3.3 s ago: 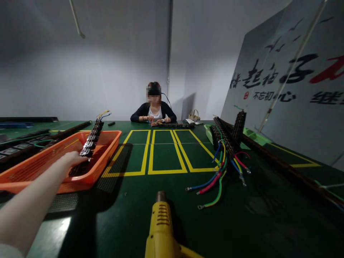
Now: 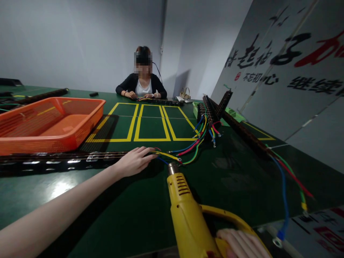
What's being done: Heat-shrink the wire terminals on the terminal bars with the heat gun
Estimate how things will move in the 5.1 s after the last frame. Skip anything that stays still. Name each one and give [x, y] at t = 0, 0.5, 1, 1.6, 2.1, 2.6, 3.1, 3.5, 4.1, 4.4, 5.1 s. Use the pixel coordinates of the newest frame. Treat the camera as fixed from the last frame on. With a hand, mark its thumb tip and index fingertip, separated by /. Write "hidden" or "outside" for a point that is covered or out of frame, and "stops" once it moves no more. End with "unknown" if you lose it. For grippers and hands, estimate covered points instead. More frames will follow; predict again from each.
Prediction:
yellow heat gun: hidden [166, 220] [161, 202] [153, 201] [158, 207] [182, 210] [171, 207] [147, 203] [160, 207] [168, 211] [137, 202]
long black terminal bar with colored wires: [75, 161] [66, 165] [67, 165] [68, 163] [68, 163] [69, 162] [65, 162] [66, 162] [69, 162] stops
left hand: [150, 161]/[160, 156] [147, 157]/[150, 154] [148, 153]/[150, 151] [145, 153]/[149, 152] [140, 156]/[146, 147] [143, 155]/[145, 148] [140, 155]/[147, 147] stops

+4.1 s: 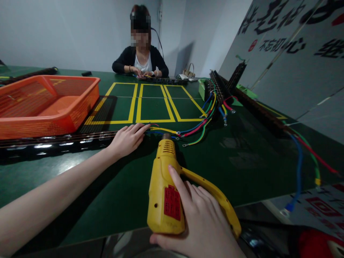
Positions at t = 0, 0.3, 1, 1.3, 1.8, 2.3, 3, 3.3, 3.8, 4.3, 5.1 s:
yellow heat gun: [166, 184] [173, 187] [146, 182] [148, 182] [182, 187] [169, 185] [144, 181] [155, 181] [177, 185] [157, 179] [164, 185]
left hand: [144, 135]/[151, 124] [144, 136]/[151, 126] [144, 134]/[151, 125] [144, 135]/[151, 125] [144, 135]/[152, 125] [145, 135]/[153, 124] [144, 135]/[153, 127] [143, 136]/[152, 127] [144, 136]/[152, 127] [145, 136]/[152, 127] [147, 137]/[149, 132]
right hand: [155, 244]/[173, 167] [162, 239]/[182, 167] [127, 245]/[149, 163] [129, 247]/[152, 164] [171, 235]/[192, 169] [154, 233]/[179, 166] [123, 244]/[149, 161] [139, 244]/[160, 163] [164, 233]/[187, 167] [140, 232]/[165, 161] [150, 246]/[169, 166]

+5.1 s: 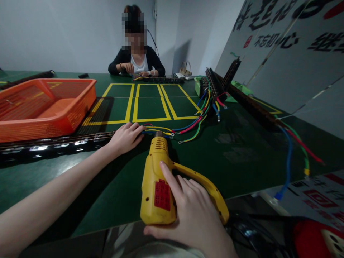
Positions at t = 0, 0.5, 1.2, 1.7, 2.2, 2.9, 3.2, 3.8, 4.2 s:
yellow heat gun: [158, 178] [146, 181] [162, 176] [166, 174] [140, 174] [165, 170] [165, 171] [142, 173] [160, 170]
right hand: [145, 235]/[163, 161] [128, 243]/[149, 165] [148, 229]/[167, 162] [153, 218]/[173, 160] [120, 226]/[144, 158] [153, 215]/[171, 155] [152, 214]/[171, 156] [126, 222]/[147, 159] [148, 218]/[166, 156]

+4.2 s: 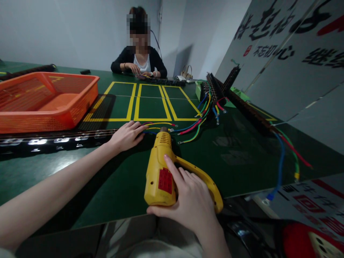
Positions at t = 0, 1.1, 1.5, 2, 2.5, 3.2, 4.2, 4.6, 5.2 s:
yellow heat gun: [161, 168] [148, 169] [166, 167] [165, 169] [143, 171] [163, 170] [140, 171] [158, 169] [166, 168]
left hand: [145, 135]/[149, 127] [145, 134]/[148, 126] [145, 134]/[147, 127] [147, 129]/[146, 127] [144, 128]/[144, 125] stops
right hand: [148, 214]/[167, 155] [132, 215]/[152, 156] [153, 212]/[171, 154] [151, 214]/[172, 157] [125, 219]/[147, 156] [149, 219]/[169, 159] [124, 215]/[146, 157] [147, 211]/[165, 157] [155, 203]/[174, 155]

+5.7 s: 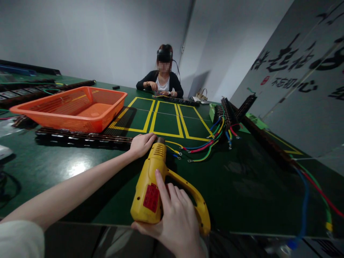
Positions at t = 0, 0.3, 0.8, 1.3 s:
yellow heat gun: [150, 182] [152, 182] [182, 176] [185, 181]
long black terminal bar with colored wires: [94, 140] [93, 141] [93, 140] [116, 144]
left hand: [155, 136]/[155, 140] [155, 136]/[155, 140] [156, 137]/[156, 140] [156, 143]/[156, 141]
right hand: [132, 222]/[158, 169] [134, 224]/[160, 170] [166, 210]/[189, 166] [223, 222]/[226, 203]

